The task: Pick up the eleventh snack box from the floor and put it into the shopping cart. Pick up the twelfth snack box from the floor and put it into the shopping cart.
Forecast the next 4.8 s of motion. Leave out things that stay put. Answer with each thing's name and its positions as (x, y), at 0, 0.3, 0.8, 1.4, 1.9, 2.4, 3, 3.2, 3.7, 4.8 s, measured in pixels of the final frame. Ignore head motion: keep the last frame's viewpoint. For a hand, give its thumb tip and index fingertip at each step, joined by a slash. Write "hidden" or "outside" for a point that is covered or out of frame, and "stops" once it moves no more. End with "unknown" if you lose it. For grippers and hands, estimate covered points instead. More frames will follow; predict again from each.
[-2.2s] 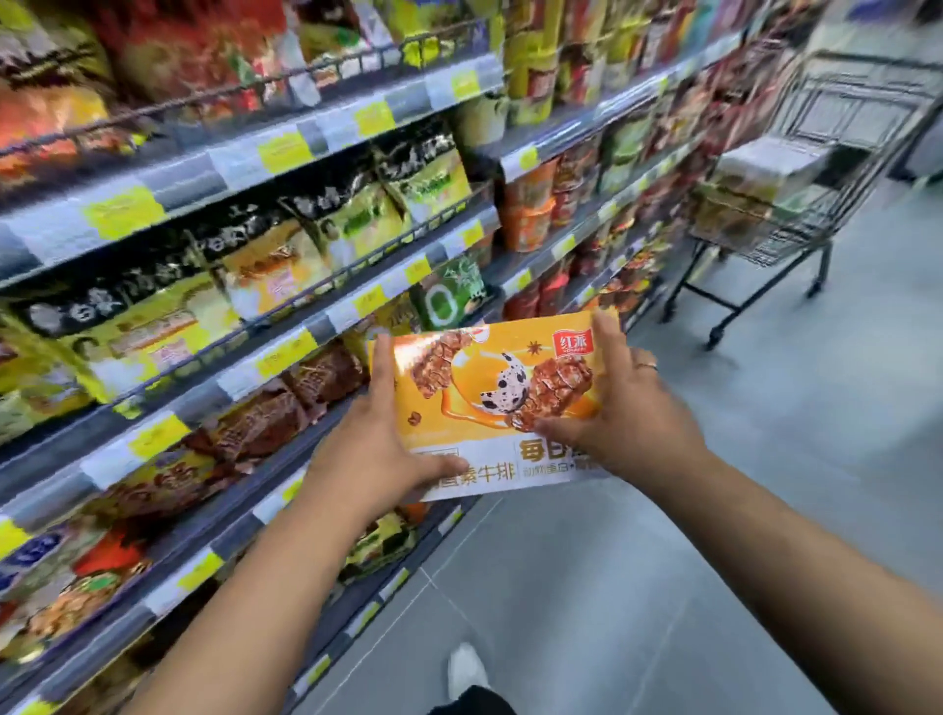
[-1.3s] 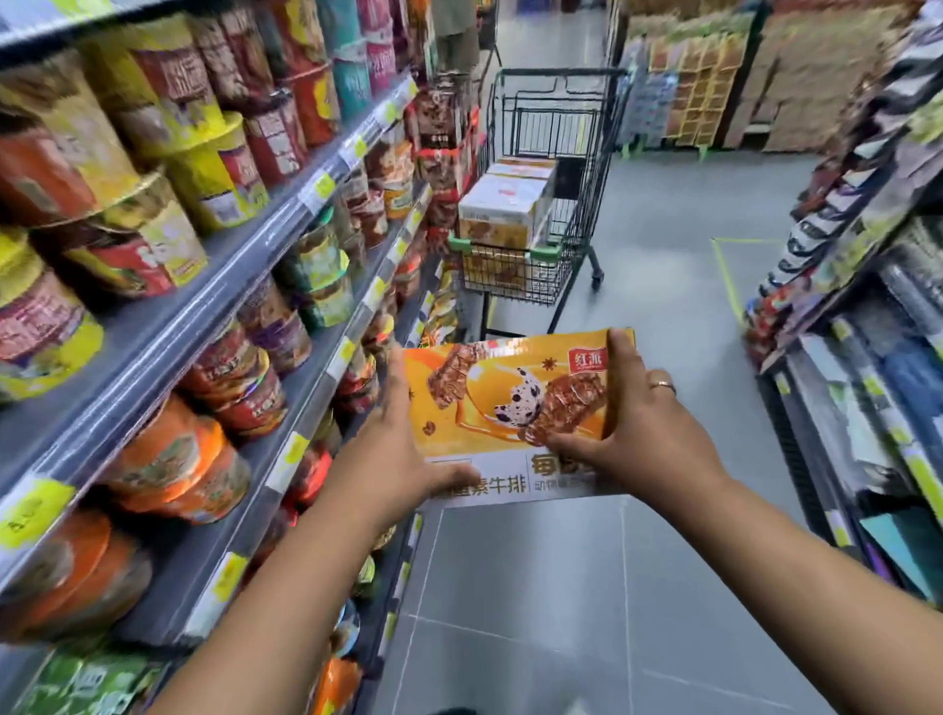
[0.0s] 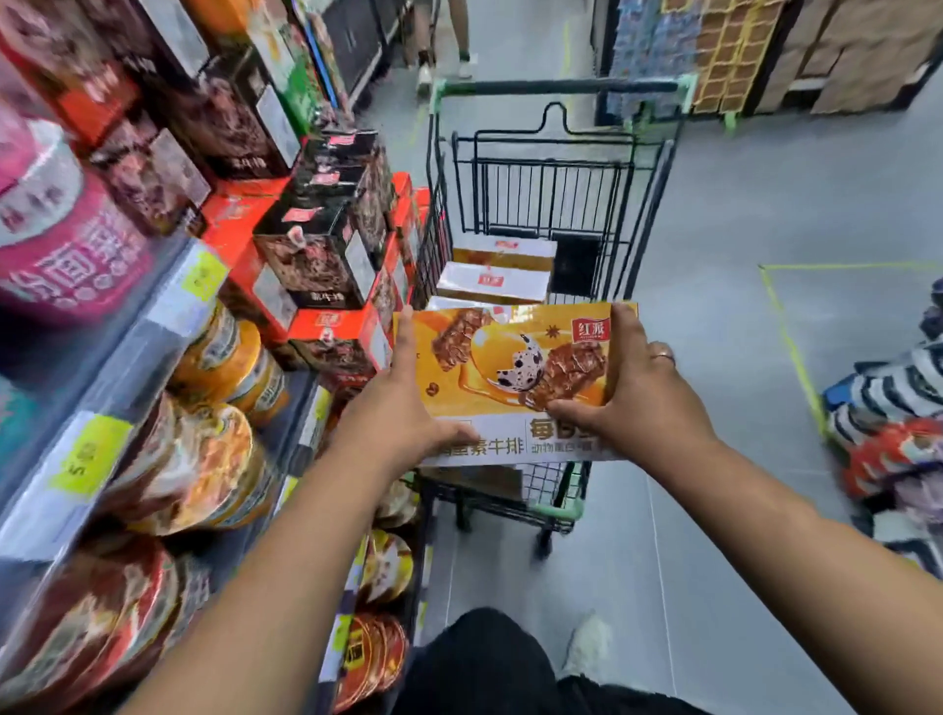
yellow and white snack box: (519, 382) (510, 247) (502, 193) (501, 193) (499, 184) (526, 169) hidden hidden hidden hidden
left hand: (486, 424)/(404, 291) (479, 293)/(425, 195) (479, 227)/(445, 160) (477, 222)/(457, 172) (492, 222)/(469, 186) (474, 257)/(432, 233) outside unknown
right hand: (546, 398)/(617, 290) (529, 276)/(590, 196) (516, 219)/(553, 159) (533, 218)/(544, 181) (524, 220)/(544, 187) (486, 264)/(480, 217) (261, 698)/(164, 583) outside unknown

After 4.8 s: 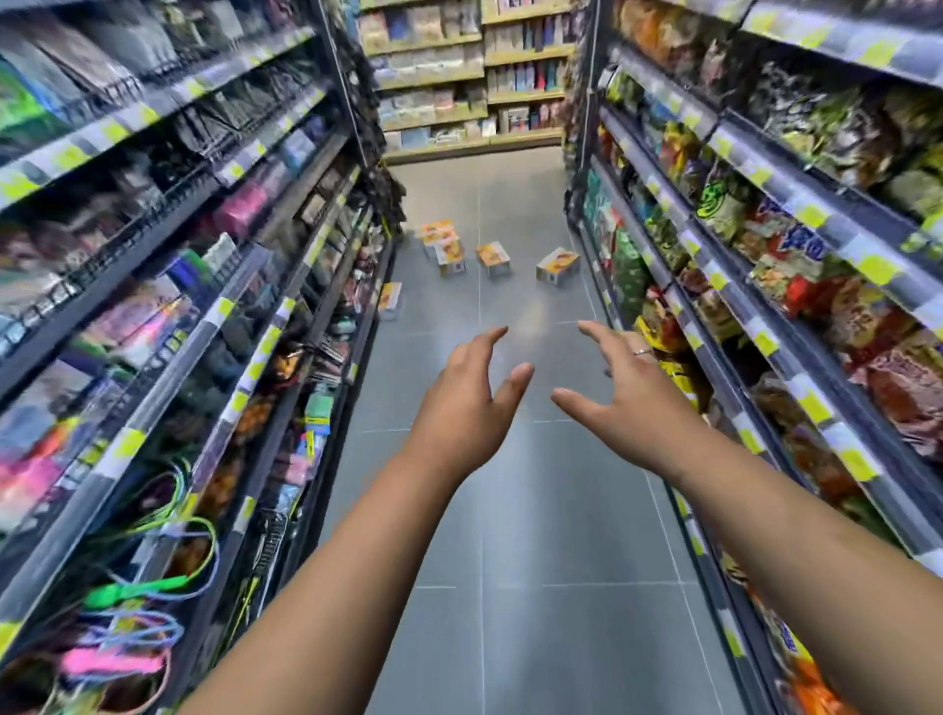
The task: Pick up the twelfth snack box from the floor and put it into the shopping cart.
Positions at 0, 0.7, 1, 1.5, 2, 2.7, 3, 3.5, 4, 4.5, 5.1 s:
yellow and white snack box: (389, 299) (389, 299) (389, 299) (389, 299) (389, 299) (389, 299) (389, 299) (388, 299) (396, 309) (405, 303) (397, 238)
left hand: (519, 354)/(498, 316) (441, 191)/(428, 177) (389, 174)/(378, 164) (364, 147)/(356, 142) (367, 139)/(355, 137) (374, 197)/(365, 198) (383, 239)/(376, 242) (394, 293)/(384, 298) (402, 297)/(385, 302) (404, 293)/(384, 295) (393, 224)/(369, 225)
right hand: (547, 381)/(575, 313) (458, 201)/(467, 171) (407, 175)/(413, 152) (378, 146)/(384, 129) (380, 138)/(379, 128) (385, 194)/(387, 187) (393, 231)/(394, 224) (397, 280)/(391, 273) (405, 292)/(397, 280) (406, 285)/(398, 278) (397, 215)/(391, 205)

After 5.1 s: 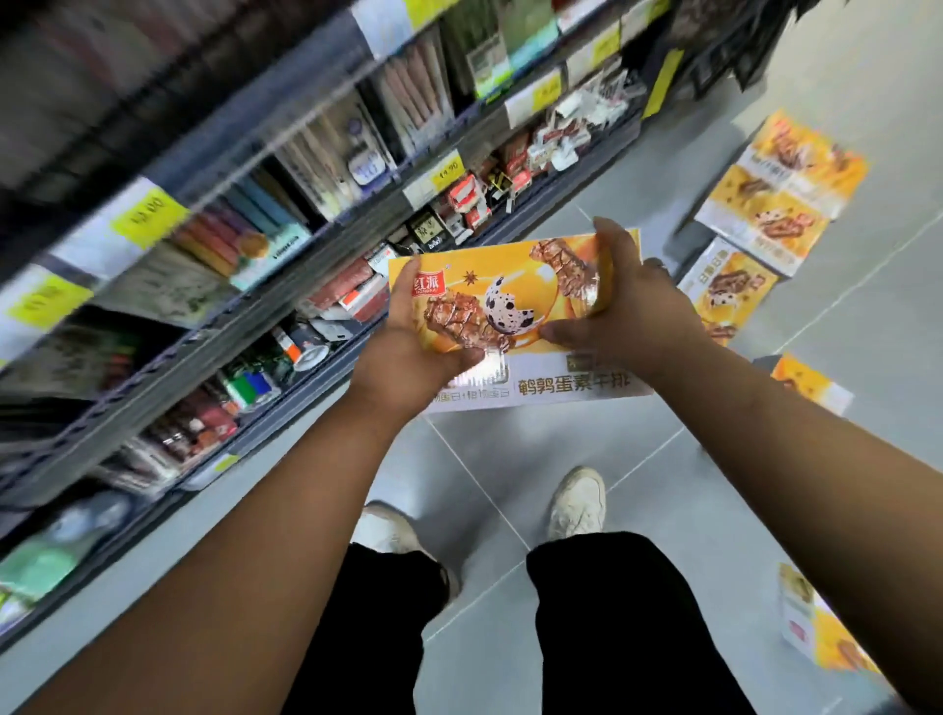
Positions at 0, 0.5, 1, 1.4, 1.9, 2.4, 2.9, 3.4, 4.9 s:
yellow and white snack box: (523, 320) (308, 338) hidden hidden hidden hidden hidden hidden hidden

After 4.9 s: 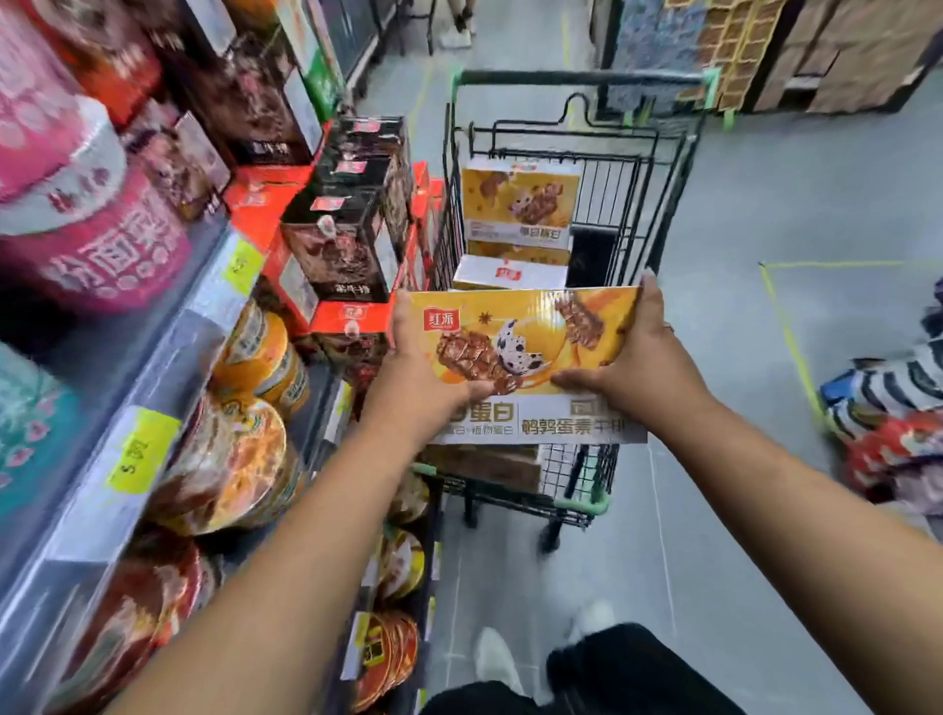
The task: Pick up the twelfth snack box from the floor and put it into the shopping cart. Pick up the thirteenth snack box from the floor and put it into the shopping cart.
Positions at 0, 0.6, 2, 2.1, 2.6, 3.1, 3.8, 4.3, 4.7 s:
yellow and white snack box: (525, 364) (528, 236) (503, 219) (503, 219) (503, 219) hidden hidden hidden hidden
left hand: (494, 376)/(400, 281) (499, 243)/(441, 198) (547, 230)/(537, 199) (575, 231)/(569, 200) (844, 331)/(861, 285) outside unknown
right hand: (551, 370)/(648, 265) (545, 235)/(603, 187) (580, 223)/(607, 204) (601, 231)/(629, 213) (842, 367)/(901, 351) outside unknown

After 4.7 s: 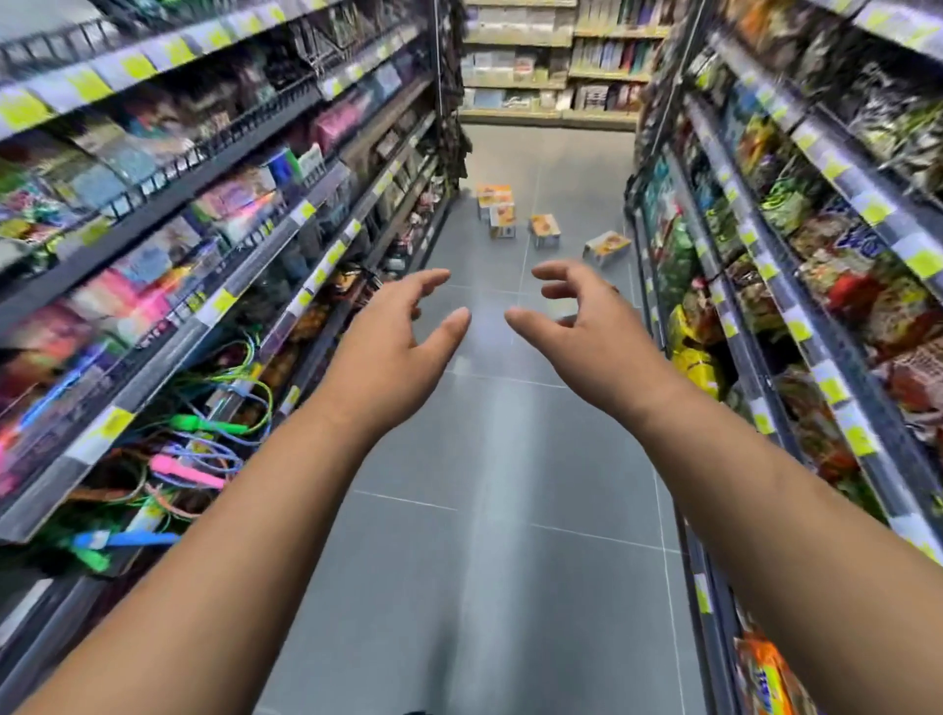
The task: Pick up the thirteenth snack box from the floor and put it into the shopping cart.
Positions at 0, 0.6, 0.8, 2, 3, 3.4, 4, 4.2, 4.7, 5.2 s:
yellow and white snack box: (545, 229) (545, 229) (545, 229) (545, 229) (545, 229) (545, 229) (545, 229) (544, 228) (548, 211) (566, 148)
left hand: (466, 310)/(448, 267) (463, 135)/(458, 118) (489, 112)/(485, 97) (541, 49)/(540, 44) (554, 79)/(552, 79) (548, 137)/(546, 139) (543, 209)/(540, 204) (541, 221)/(535, 216) (544, 203)/(540, 200) (561, 141)/(557, 137)
right hand: (509, 303)/(529, 265) (495, 133)/(513, 120) (514, 112)/(530, 101) (554, 55)/(563, 51) (565, 88)/(574, 90) (558, 146)/(572, 152) (548, 217)/(566, 223) (547, 227)/(562, 233) (550, 211)/(563, 215) (568, 147)/(583, 149)

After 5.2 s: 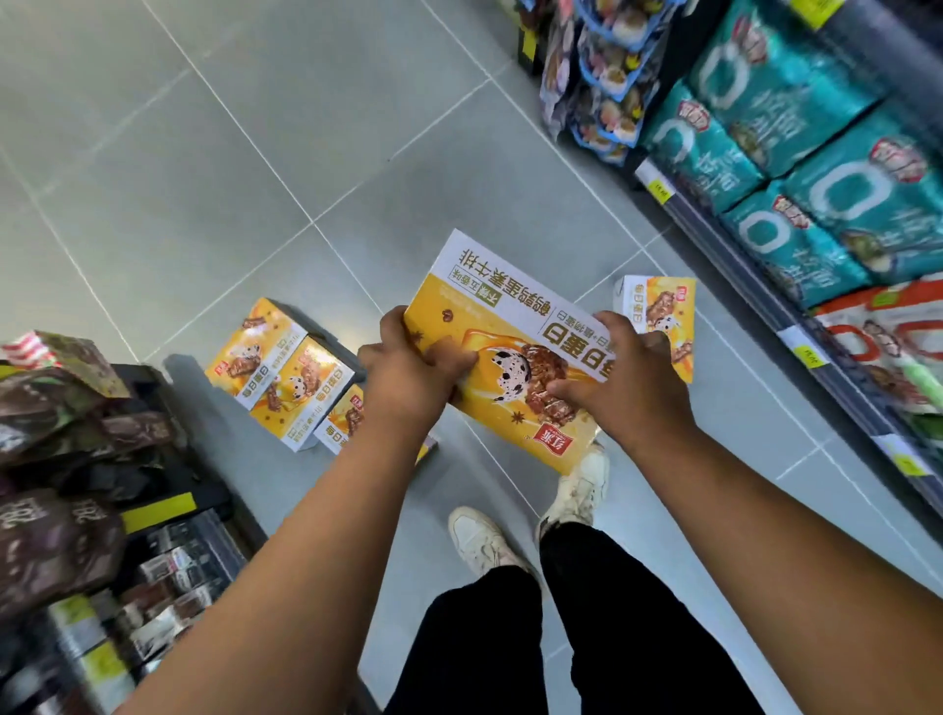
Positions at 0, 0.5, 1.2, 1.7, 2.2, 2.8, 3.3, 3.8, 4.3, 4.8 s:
yellow and white snack box: (508, 351) (905, 500) hidden hidden hidden hidden hidden hidden hidden hidden
left hand: (471, 348)/(408, 305) (851, 495)/(626, 273) unknown
right hand: (546, 385)/(594, 316) outside unknown

